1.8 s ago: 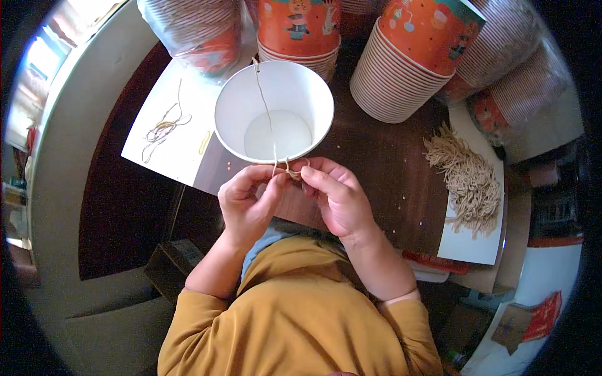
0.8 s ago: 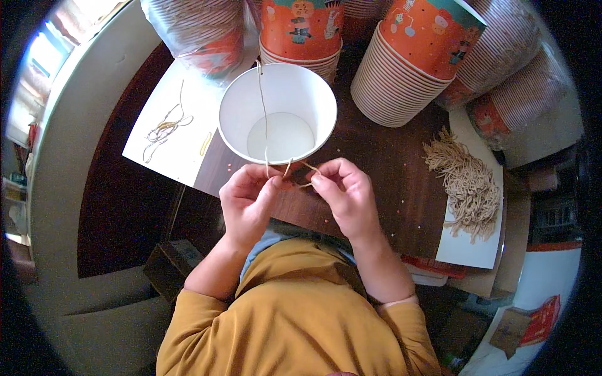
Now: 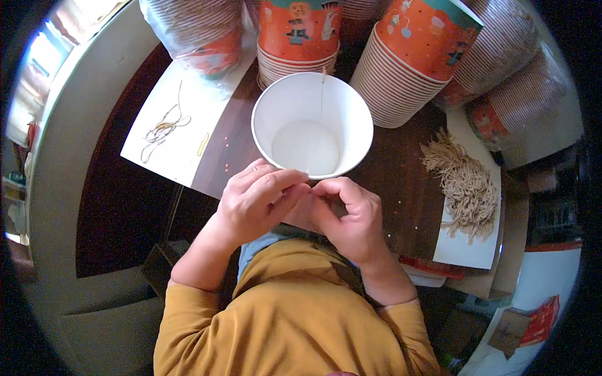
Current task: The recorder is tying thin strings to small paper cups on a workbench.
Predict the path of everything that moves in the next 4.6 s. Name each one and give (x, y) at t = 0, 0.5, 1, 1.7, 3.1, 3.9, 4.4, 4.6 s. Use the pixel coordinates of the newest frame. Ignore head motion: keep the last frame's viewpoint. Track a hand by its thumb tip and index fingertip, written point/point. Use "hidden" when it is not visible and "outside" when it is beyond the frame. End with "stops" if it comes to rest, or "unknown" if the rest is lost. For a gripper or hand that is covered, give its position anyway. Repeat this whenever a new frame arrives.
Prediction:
orange paper cup with white inside: (311, 126) (314, 128) (314, 132) (311, 132) (324, 138) (330, 137) (320, 136) (320, 139)
thin tan string: (313, 160) (315, 167) (313, 175) (305, 187) (298, 188) (293, 183) (308, 175) (314, 176)
left hand: (297, 188)/(300, 175) (301, 207)/(308, 191) (303, 206)/(305, 197) (292, 192)/(291, 194) (282, 190)/(280, 178) (300, 192)/(289, 174) (285, 195)/(286, 191) (285, 194)/(292, 193)
right hand: (315, 198)/(317, 188) (311, 218)/(309, 210) (311, 222)/(306, 209) (319, 186)/(320, 175) (327, 201)/(324, 191) (311, 187)/(305, 173) (335, 167)/(336, 168) (333, 172)/(338, 175)

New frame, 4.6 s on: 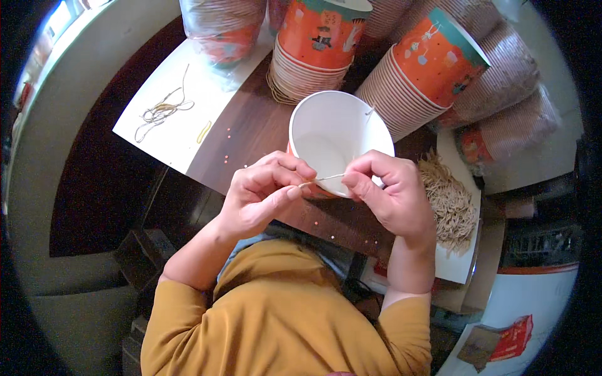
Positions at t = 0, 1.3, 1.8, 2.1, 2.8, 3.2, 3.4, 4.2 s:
orange paper cup with white inside: (339, 144) (352, 161) (366, 151) (363, 144) (310, 115) (306, 114) (305, 114) (319, 114)
thin tan string: (328, 178) (307, 182) (336, 177) (322, 173) (306, 156) (297, 154) (300, 153) (307, 153)
left hand: (297, 192)/(304, 192) (303, 195)/(303, 190) (327, 182)/(333, 175) (311, 181)/(310, 175) (294, 171)/(292, 166) (293, 174)/(291, 169) (293, 175)/(294, 169) (300, 174)/(300, 171)
right hand: (347, 176)/(350, 180) (324, 194)/(327, 186) (344, 196)/(349, 190) (331, 195)/(337, 186) (315, 171)/(303, 165) (320, 170)/(307, 163) (319, 169)/(306, 162) (317, 163)/(307, 158)

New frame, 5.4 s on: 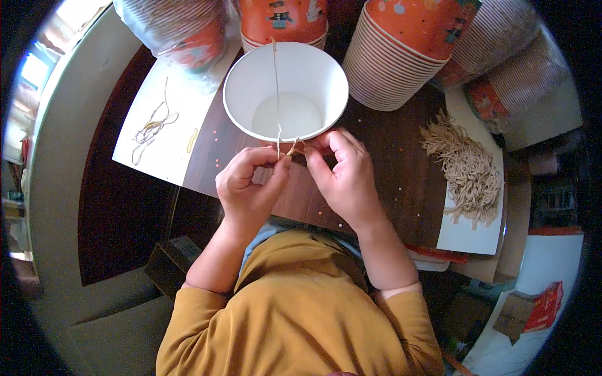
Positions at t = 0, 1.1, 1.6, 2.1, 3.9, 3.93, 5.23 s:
orange paper cup with white inside: (286, 93) (282, 95) (279, 102) (281, 100) outside stops
orange paper cup with white inside: (420, 21) (420, 21) (420, 21) (420, 21) (417, 0) (422, 1) (434, 96)
thin tan string: (279, 131) (273, 131) (263, 136) (230, 143) hidden hidden hidden
left hand: (282, 161)/(275, 156) (273, 157)/(280, 154) (263, 175)/(264, 184) (219, 169)/(223, 174) (359, 67)/(314, 10) (377, 71)/(328, 10) (407, 174)/(427, 141)
right hand: (309, 153)/(316, 146) (307, 161)/(309, 149) (299, 161)/(294, 152) (308, 143)/(316, 100) outside outside (466, 160)/(459, 143)

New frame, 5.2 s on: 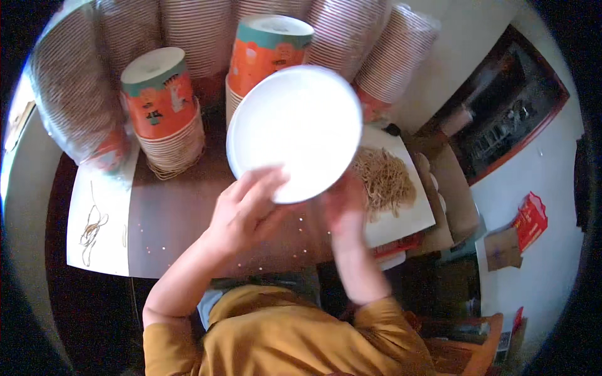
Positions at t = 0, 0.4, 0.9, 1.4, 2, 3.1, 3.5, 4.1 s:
orange paper cup with white inside: (295, 134) (234, 201) (230, 206) (230, 206) (230, 206) (230, 204) (230, 203) (238, 215)
thin tan string: hidden hidden hidden (279, 140) (199, 172) (192, 214) (185, 218) (221, 247)
left hand: (284, 209)/(283, 178) (211, 249)/(208, 242) (189, 235)/(186, 208) (269, 161)/(259, 133) (196, 178)/(192, 171) (182, 225)/(181, 211) (182, 224)/(181, 214) (195, 253)/(197, 250)
right hand: (345, 171)/(335, 160) (366, 165)/(363, 162) (356, 145)/(356, 144) (292, 139)/(291, 144) (197, 178)/(196, 172) (198, 212)/(201, 213) (192, 214)/(192, 214) (239, 236)/(248, 228)

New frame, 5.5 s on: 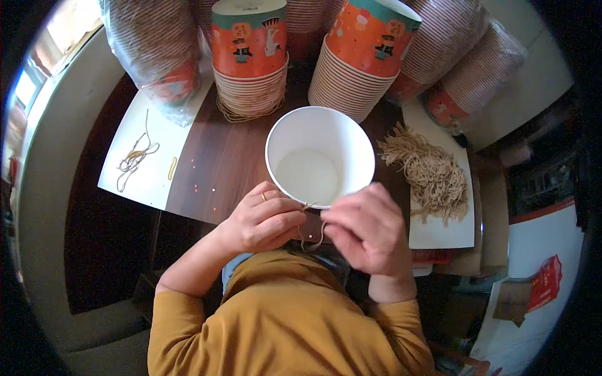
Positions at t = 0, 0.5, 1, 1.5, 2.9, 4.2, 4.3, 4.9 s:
orange paper cup with white inside: (319, 158) (321, 161) (279, 140) (278, 138) (257, 139) (248, 137) (248, 137) (251, 129)
thin tan string: (309, 244) (300, 224) (283, 200) (276, 196) (270, 195) (262, 192) stops
left hand: (296, 223)/(303, 215) (293, 220)/(295, 219) (279, 198)/(272, 197) (269, 195)/(262, 193) (263, 201)/(262, 193) (258, 200)/(258, 197) stops
right hand: (327, 229)/(331, 218) (309, 227)/(309, 220) (293, 198)/(288, 188) (285, 197)/(288, 190) (279, 189)/(269, 187) (272, 181)/(261, 182) (272, 181)/(261, 181) (278, 182)/(281, 172)

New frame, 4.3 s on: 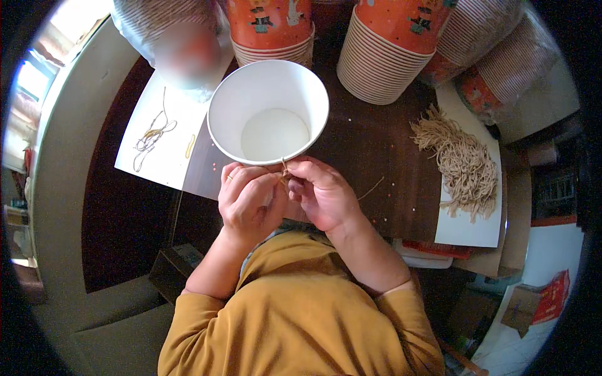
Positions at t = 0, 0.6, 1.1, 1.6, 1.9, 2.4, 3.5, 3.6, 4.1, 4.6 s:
orange paper cup with white inside: (268, 114) (272, 105) (281, 108) (282, 126) (290, 136) (334, 138) (334, 138) (334, 138) (320, 163) (318, 169)
thin tan string: (285, 173) (286, 172) (290, 169) (292, 208) (317, 212) (332, 177) (302, 119) (300, 120) (336, 221) (339, 199)
left hand: (277, 180)/(277, 178) (279, 178)/(279, 176) (284, 184)/(290, 189) (291, 231)/(284, 233) (302, 241)/(300, 236) (309, 179)/(301, 177) (300, 118)/(297, 141) (292, 117)/(287, 126) (280, 114)/(275, 112) (279, 119)/(273, 117)
right hand: (294, 161)/(283, 161) (301, 163)/(305, 152) (316, 160)/(321, 148) (294, 190)/(291, 181) (343, 190)/(334, 184) (326, 212)/(310, 143) (301, 128)/(305, 126) (314, 118)/(318, 116) (346, 124)/(352, 122) (350, 132)/(355, 130)

